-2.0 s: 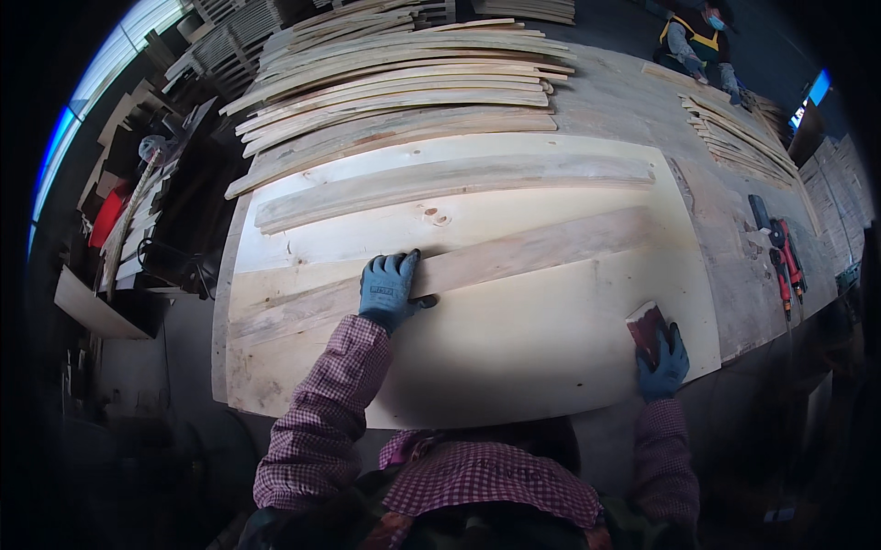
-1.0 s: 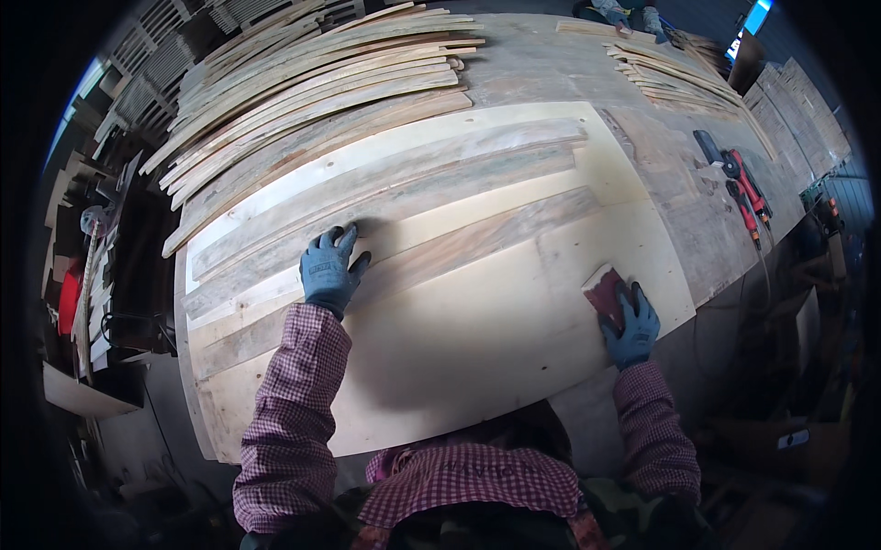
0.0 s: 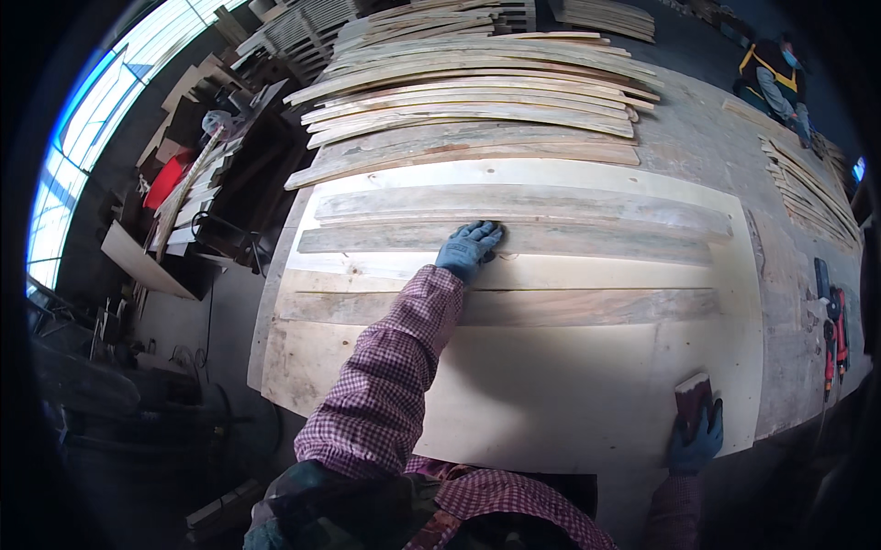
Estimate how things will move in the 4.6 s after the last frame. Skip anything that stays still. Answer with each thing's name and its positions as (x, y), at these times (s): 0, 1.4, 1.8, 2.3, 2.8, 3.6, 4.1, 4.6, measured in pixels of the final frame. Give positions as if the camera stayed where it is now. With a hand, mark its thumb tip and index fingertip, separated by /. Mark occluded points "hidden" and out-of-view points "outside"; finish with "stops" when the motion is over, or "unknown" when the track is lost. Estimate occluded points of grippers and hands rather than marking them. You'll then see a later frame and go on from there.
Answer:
maroon sanding block: (694, 403) (551, 368) (704, 356) (713, 360) (612, 358) (491, 353) (314, 336) (402, 331)
long pinkish-tan wooden slat: (507, 307) (507, 361) (518, 362) (525, 361) (513, 359) (486, 349) (495, 355) (508, 354)
long grayish wooden slat: (505, 239) (507, 217) stops
left hand: (488, 256)/(496, 231) (486, 383)/(480, 333) (487, 383)/(481, 332) (483, 384)/(477, 333) (486, 383)/(480, 332) (570, 400)/(541, 341) (380, 336)/(339, 303) (484, 357)/(446, 309)
right hand: (682, 419)/(707, 398) (548, 389)/(566, 355) (674, 366)/(704, 351) (692, 374)/(718, 359) (606, 378)/(630, 346) (582, 325)/(596, 295) stops

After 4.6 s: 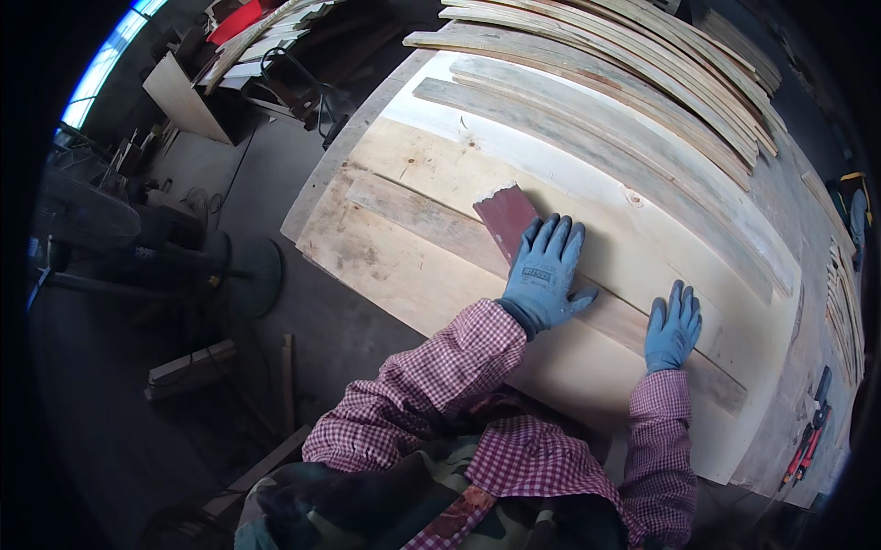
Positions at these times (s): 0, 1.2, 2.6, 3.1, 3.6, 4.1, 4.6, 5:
maroon sanding block: (512, 224) (490, 214) (377, 232) (349, 225) (367, 223) (466, 262) (543, 301) (359, 186)
long pinkish-tan wooden slat: (573, 296) (552, 281) (536, 276) (532, 273) (543, 277) (548, 283) (543, 277) (534, 283)
left hand: (585, 287)/(569, 223) (521, 231)/(508, 178) (402, 231)/(387, 199) (373, 213)/(356, 191) (394, 214)/(379, 188) (491, 274)/(497, 233) (571, 321)/(588, 279) (380, 183)/(370, 156)
right hand: (658, 304)/(680, 282) (629, 328)/(645, 288) (636, 334)/(647, 295) (637, 332)/(647, 292) (636, 332)/(646, 293) (637, 334)/(648, 295) (628, 344)/(647, 295) (612, 343)/(643, 310)

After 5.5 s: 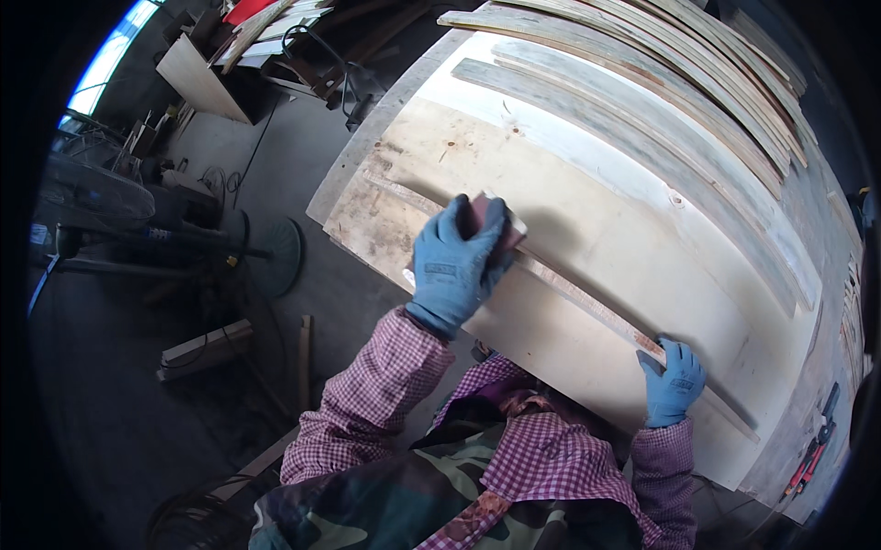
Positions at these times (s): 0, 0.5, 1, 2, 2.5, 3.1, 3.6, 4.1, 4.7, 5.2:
maroon sanding block: (471, 241) (512, 282) (430, 211) (560, 294) (518, 285) (390, 213) (395, 204) (354, 182) (504, 272) (389, 202)
long pinkish-tan wooden slat: (564, 287) (574, 293) (562, 288) (575, 293) (579, 299) (570, 281) (567, 286) (561, 284) (563, 289) (565, 294)
left hand: (503, 256)/(502, 207) (545, 307)/(554, 256) (461, 213)/(459, 172) (586, 323)/(614, 284) (547, 308)/(561, 262) (381, 193)/(372, 155) (404, 196)/(369, 172) (335, 155)/(329, 151) (501, 263)/(487, 216) (387, 163)/(385, 151)

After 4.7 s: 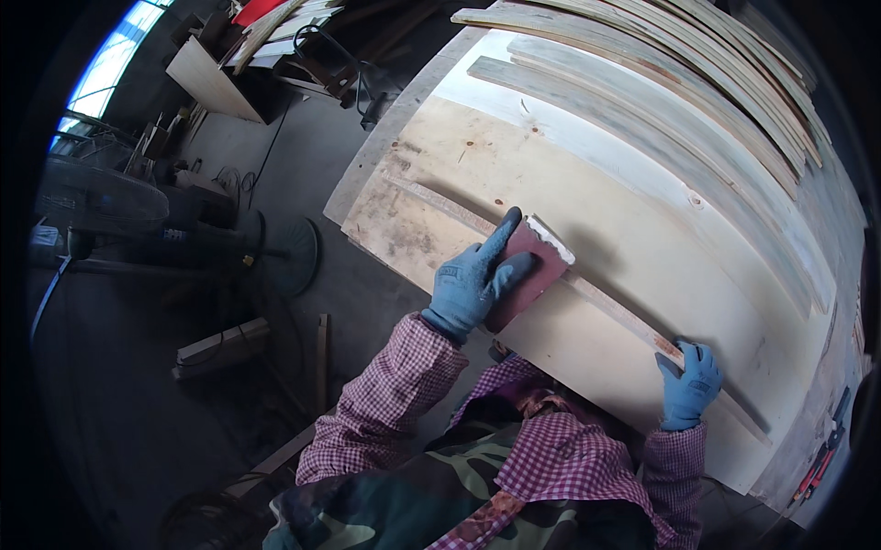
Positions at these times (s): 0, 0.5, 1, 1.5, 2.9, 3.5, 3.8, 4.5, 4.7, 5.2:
maroon sanding block: (524, 272) (408, 201) (368, 174) (540, 279) (654, 354) (759, 431) (740, 390) (686, 344) (760, 420) (673, 338)
long pinkish-tan wooden slat: (582, 289) (584, 294) (580, 291) (590, 296) (614, 299) (642, 314) (643, 314) (641, 313) (645, 317) (629, 304)
left hand: (522, 264)/(508, 216) (406, 162)/(403, 150) (362, 141)/(350, 133) (554, 264)/(549, 213) (545, 276)/(565, 223) (573, 281)/(570, 257) (570, 279)/(567, 256) (560, 274)/(562, 252) (563, 276)/(563, 254) (570, 280)/(571, 249)
right hand: (661, 359)/(679, 343) (658, 356)/(677, 340) (659, 359)/(677, 339) (661, 357)/(678, 341) (647, 374)/(687, 325) (763, 427)/(772, 434) (745, 383)/(770, 383) (684, 346)/(724, 326) (770, 414)/(777, 416) (668, 339)/(713, 316)

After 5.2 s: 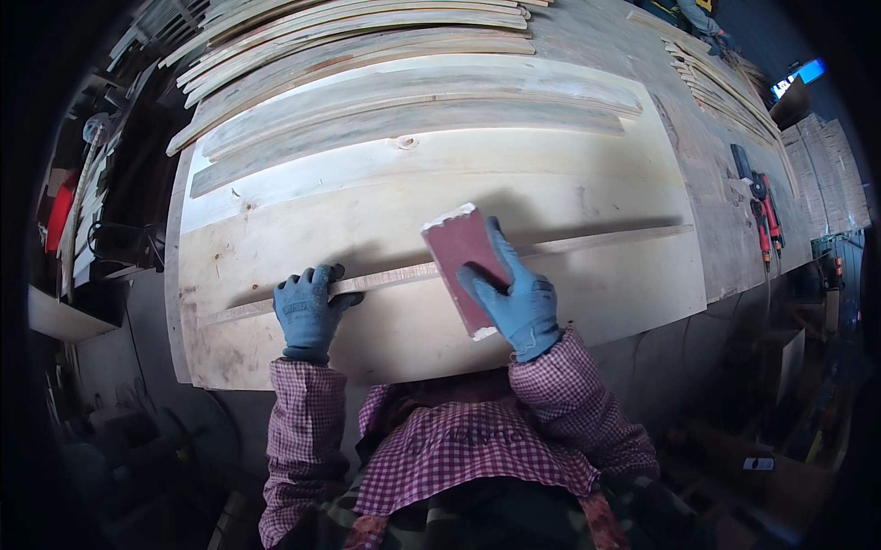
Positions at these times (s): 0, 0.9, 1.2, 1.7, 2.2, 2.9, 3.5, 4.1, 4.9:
maroon sanding block: (469, 271) (664, 263) (472, 245) (553, 235) (391, 274) (536, 246) (579, 261) (583, 245) (663, 247)
long pinkish-tan wooden slat: (423, 272) (406, 277) (405, 275) (405, 277) (443, 266) (463, 261) (475, 258) (472, 256) (535, 255)
left hand: (356, 296)/(337, 273) (367, 300)/(333, 234) (366, 301)/(332, 233) (367, 301)/(331, 232) (352, 299)/(317, 235) (339, 305)/(296, 246) (332, 303)/(298, 242) (336, 299)/(307, 248) (354, 285)/(337, 264)
right hand: (464, 276)/(496, 220) (662, 256)/(687, 240) (483, 264)/(472, 209) (582, 253)/(559, 214) (434, 284)/(408, 255) (563, 248)/(545, 223) (596, 268)/(593, 248) (581, 269)/(585, 239) (643, 250)/(672, 242)

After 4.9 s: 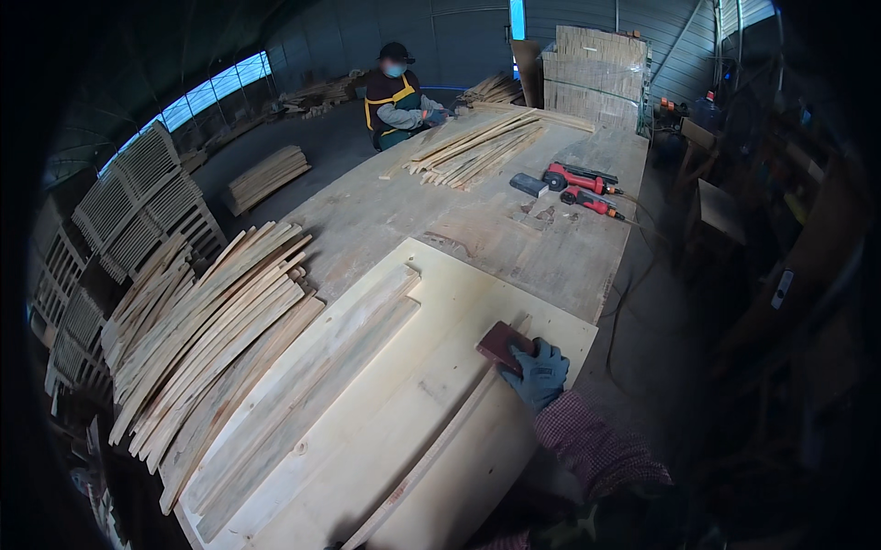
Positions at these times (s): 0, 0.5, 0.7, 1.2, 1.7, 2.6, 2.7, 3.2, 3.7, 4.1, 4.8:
maroon sanding block: (509, 351) (532, 318) (452, 403) (526, 331) (468, 393) (491, 373) (421, 474) (496, 369) (496, 351) (397, 478) (442, 456)
long pinkish-tan wooden slat: (449, 437) (441, 439) (432, 446) (436, 443) (427, 450) (418, 472) (406, 494) (407, 486) (406, 469) (395, 476) (415, 499)
left hand: (352, 549)/(330, 544) (356, 549)/(334, 549) outside/(330, 547) (354, 547)/(332, 541) outside/(329, 547) (359, 548)/(336, 547) (366, 547)/(338, 542) (364, 547)/(341, 546) (351, 545)/(321, 539) (349, 545)/(320, 538) outside/(347, 545)
right hand: (498, 369)/(511, 340) (521, 335)/(537, 313) (454, 426)/(459, 397) (509, 359)/(521, 335) (473, 416)/(476, 386) (481, 397)/(491, 369) (426, 495)/(415, 467) (491, 394)/(502, 366) (491, 375)/(500, 345) (405, 501)/(392, 473) (449, 479)/(440, 448)

